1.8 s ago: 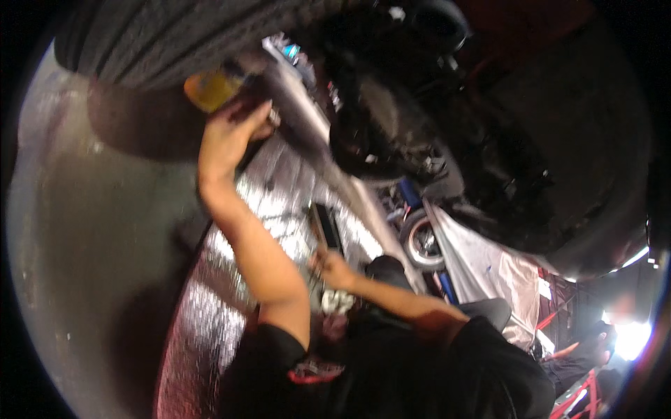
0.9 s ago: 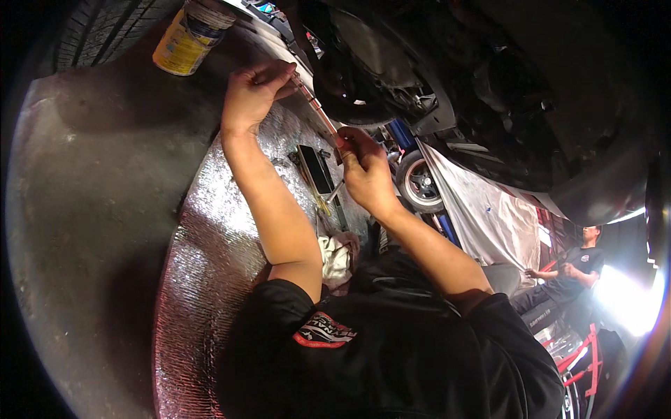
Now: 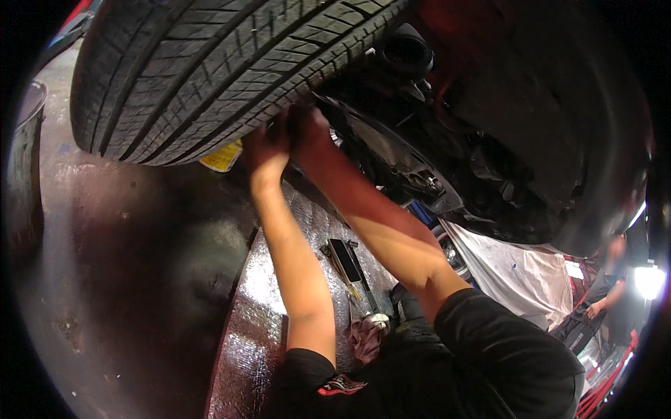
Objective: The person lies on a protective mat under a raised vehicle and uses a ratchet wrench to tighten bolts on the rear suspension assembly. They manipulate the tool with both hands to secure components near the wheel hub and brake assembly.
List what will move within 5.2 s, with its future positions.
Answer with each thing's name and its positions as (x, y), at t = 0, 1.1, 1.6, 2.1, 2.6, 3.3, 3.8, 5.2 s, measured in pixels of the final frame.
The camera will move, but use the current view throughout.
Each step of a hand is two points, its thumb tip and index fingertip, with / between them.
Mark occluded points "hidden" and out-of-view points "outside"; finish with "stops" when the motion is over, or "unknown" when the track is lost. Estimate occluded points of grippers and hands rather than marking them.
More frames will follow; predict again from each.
small chrome ratchet wrench: hidden hidden (287, 197) (191, 190) hidden hidden (403, 291) (504, 287)
chrome extension bar with socket: hidden hidden (378, 177) (383, 259) (458, 274) (547, 287) (531, 304) (544, 261)
left hand: (286, 113)/(279, 105) (312, 139)/(303, 135) (290, 171)/(291, 177) (205, 193)/(209, 192) (339, 268)/(334, 256) (440, 278)/(432, 271) (393, 302)/(392, 293) (504, 306)/(494, 307)
right hand: (287, 117)/(282, 112) (319, 141)/(301, 152) (367, 178)/(361, 181) (372, 274)/(371, 283) (385, 289)/(389, 290) (532, 300)/(526, 300) (530, 300)/(525, 302) (542, 264)/(532, 266)

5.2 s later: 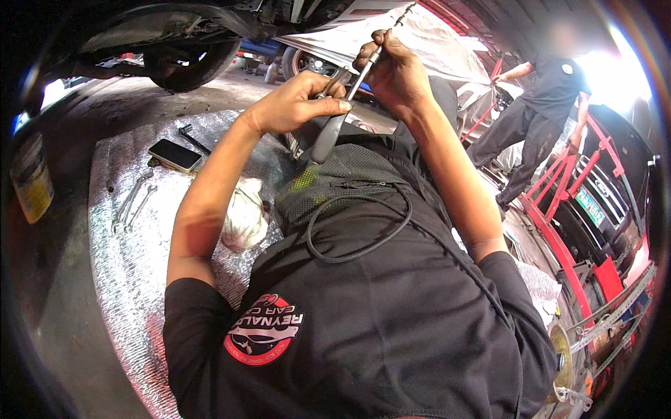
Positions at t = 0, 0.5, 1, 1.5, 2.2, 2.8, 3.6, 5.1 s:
small chrome ratchet wrench: (332, 83) (310, 63) (318, 86) (288, 52) (290, 51) (140, 125) (35, 267) hidden
chrome extension bar with socket: (394, 26) (383, 12) (412, 40) (421, 37) (389, 37) (332, 52) hidden hidden
black-handled socket driver: (335, 124) (315, 94) (344, 76) (341, 54) (319, 51) (309, 61) (42, 226) hidden
left hand: (348, 109)/(336, 115) (319, 74)/(330, 87) (318, 68)/(337, 71) (304, 52)/(313, 46) (300, 59)/(298, 44) (298, 83)/(308, 69) (22, 254)/(36, 240) unknown
right hand: (393, 32)/(376, 38) (373, 22)/(360, 28) (392, 43)/(391, 42) (399, 34)/(396, 32) (365, 37)/(364, 36) (317, 43)/(307, 36) (44, 156)/(46, 176) unknown

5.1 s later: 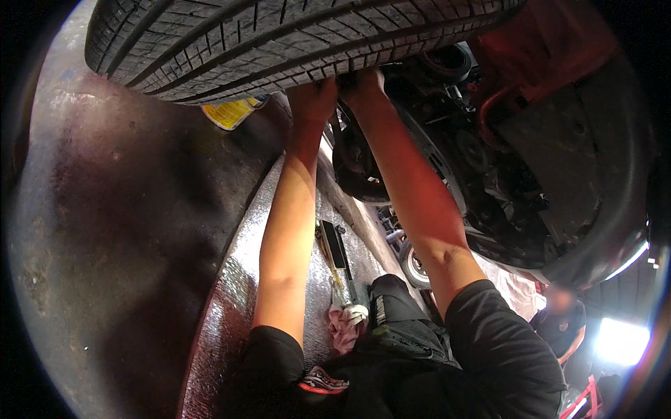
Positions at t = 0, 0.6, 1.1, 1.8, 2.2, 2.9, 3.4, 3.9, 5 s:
left hand: (329, 65)/(318, 54) (332, 72)/(334, 72) (324, 73)/(326, 77) (344, 77)/(328, 61) (341, 82)/(321, 69) (325, 81)/(314, 71) (330, 84)/(318, 76) (330, 85)/(318, 77) (329, 80)/(316, 71)
right hand: (362, 51)/(348, 43) (367, 48)/(350, 44) (360, 55)/(347, 50) (394, 58)/(400, 41) (385, 49)/(394, 32) (351, 53)/(374, 30) (351, 60)/(369, 39) (347, 59)/(370, 37) (359, 50)/(377, 37)

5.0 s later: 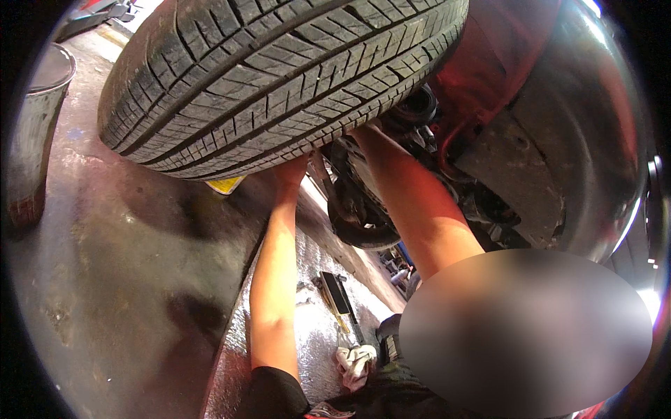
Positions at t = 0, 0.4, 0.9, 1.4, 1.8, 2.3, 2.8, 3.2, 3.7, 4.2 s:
left hand: (309, 140)/(297, 133) (301, 148)/(313, 128) (317, 135)/(307, 130) (307, 131)/(291, 127) (316, 132)/(300, 127) (313, 140)/(295, 127) (313, 139)/(298, 130) (304, 134)/(290, 117) (312, 146)/(304, 134) (304, 148)/(293, 133)
right hand: (332, 107)/(347, 91) (346, 102)/(358, 87) (355, 96)/(365, 82) (358, 94)/(365, 82) (371, 93)/(375, 83) (366, 199)/(364, 192) (450, 341)/(453, 335) (422, 345)/(419, 339) (409, 333)/(408, 327) (399, 338)/(396, 332)

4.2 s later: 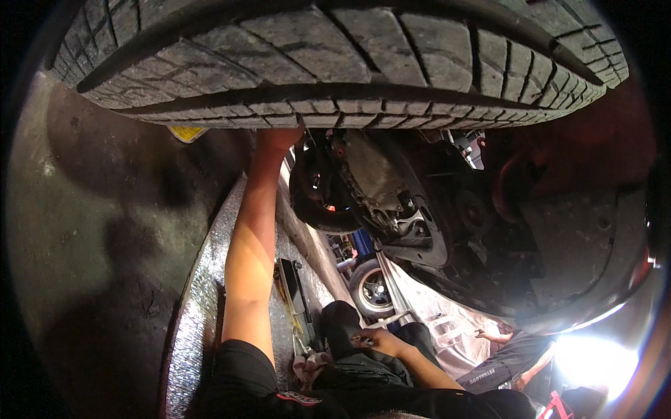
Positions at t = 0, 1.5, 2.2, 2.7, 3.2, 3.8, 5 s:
small chrome ratchet wrench: hidden hidden hidden hidden (194, 205) (230, 247) (241, 280)
chrome extension bar with socket: hidden hidden hidden hidden (356, 231) (394, 177) hidden
black-handled socket driver: hidden hidden hidden (277, 135) (252, 210) hidden (254, 269)
left hand: (304, 110)/(296, 88) (301, 110)/(289, 88) (304, 98)/(292, 86) (260, 133)/(247, 132) (236, 198)/(223, 202) (297, 239)/(257, 220) (339, 96)/(345, 83)
right hand: (358, 347)/(354, 339) (349, 354)/(345, 352) (396, 103)/(398, 92) (348, 127)/(340, 109) (380, 248)/(380, 233) (353, 218)/(329, 205) (413, 63)/(416, 60)

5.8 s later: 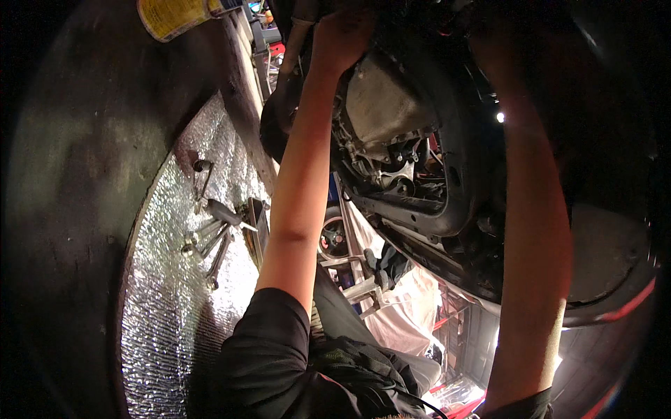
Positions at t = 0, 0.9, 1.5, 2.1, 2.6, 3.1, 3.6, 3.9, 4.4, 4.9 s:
left hand: (385, 3)/outside (420, 28)/(423, 14) (396, 24)/(395, 15) (413, 16)/outside (419, 15)/outside (413, 20)/(408, 3) (415, 26)/(410, 11) (421, 30)/outside (406, 12)/outside (412, 25)/(412, 11)
right hand: (468, 21)/(470, 11) (445, 27)/(441, 16) (477, 22)/(472, 9) (474, 22)/(471, 9) (451, 16)/(445, 2) (408, 8)/outside (414, 3)/outside (417, 0)/outside outside outside

